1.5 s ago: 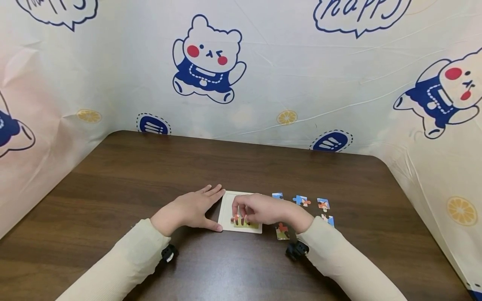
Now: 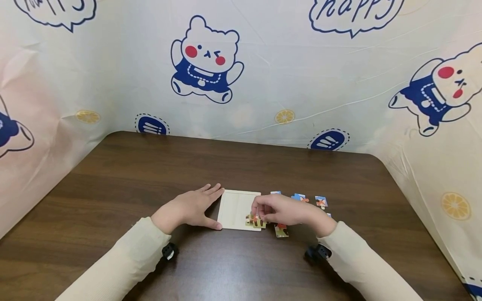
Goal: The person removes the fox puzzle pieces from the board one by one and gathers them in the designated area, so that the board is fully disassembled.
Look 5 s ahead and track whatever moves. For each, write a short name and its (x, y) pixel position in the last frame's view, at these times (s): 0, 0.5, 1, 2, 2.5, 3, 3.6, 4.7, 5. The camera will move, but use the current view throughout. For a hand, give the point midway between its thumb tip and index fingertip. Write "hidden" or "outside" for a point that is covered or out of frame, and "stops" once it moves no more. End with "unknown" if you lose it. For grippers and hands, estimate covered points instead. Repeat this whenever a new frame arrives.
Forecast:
yellow-green puzzle piece with fox legs: (257, 222) (275, 224) (289, 226) (306, 233) stops
right hand: (251, 218) (267, 219) (282, 221) (297, 229) (302, 222) (288, 217) (262, 215) (244, 223) (244, 224)

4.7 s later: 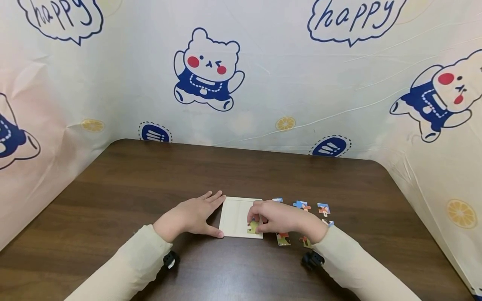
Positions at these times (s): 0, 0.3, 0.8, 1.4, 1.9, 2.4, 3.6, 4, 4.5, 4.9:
green corner puzzle piece with blue tab: (254, 227) (253, 227) (253, 226) (252, 225) (255, 224) (264, 225) (293, 226) (304, 225) (321, 227) (329, 234)
right hand: (245, 229) (245, 230) (245, 230) (242, 225) (245, 225) (254, 226) (284, 226) (297, 226) (312, 226) (321, 233)

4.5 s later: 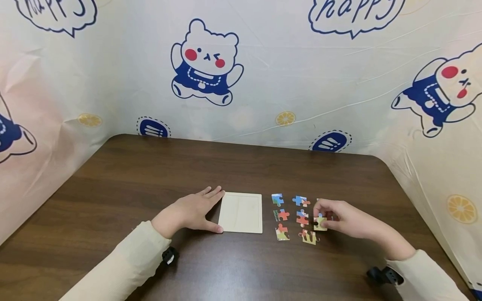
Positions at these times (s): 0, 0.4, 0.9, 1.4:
green corner puzzle piece with blue tab: (320, 223) (329, 230) (333, 240) (332, 237)
right hand: (311, 222) (320, 229) (324, 239) (322, 235)

